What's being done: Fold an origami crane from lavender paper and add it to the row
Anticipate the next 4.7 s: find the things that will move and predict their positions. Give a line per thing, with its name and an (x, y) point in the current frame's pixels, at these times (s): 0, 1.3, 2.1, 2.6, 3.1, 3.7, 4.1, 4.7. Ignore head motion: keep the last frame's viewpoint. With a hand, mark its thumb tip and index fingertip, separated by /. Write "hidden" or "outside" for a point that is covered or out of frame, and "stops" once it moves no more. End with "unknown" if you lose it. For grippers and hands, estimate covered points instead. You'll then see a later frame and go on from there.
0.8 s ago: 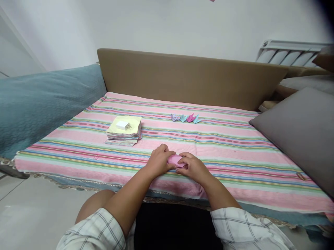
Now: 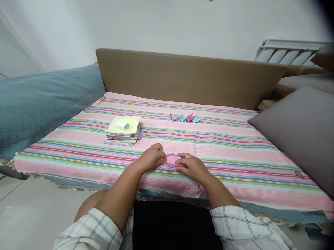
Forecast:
left hand: (162, 163)/(166, 161) (160, 157)/(162, 157) (174, 166)/(175, 158) stops
right hand: (178, 169)/(174, 163) (175, 162)/(175, 166) (179, 168)/(177, 162) (179, 168)/(175, 160) (183, 165)/(180, 165) (182, 165)/(181, 167) (182, 165)/(184, 167) (182, 164)/(177, 161)

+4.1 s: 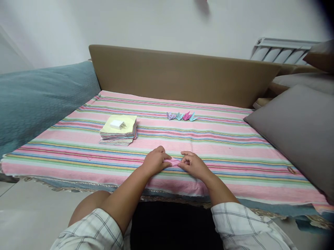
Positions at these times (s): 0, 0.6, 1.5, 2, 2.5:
lavender origami paper: (174, 163) (173, 162) (169, 161) stops
right hand: (179, 164)/(181, 166) (178, 163)/(174, 160) (174, 162)/(169, 157) stops

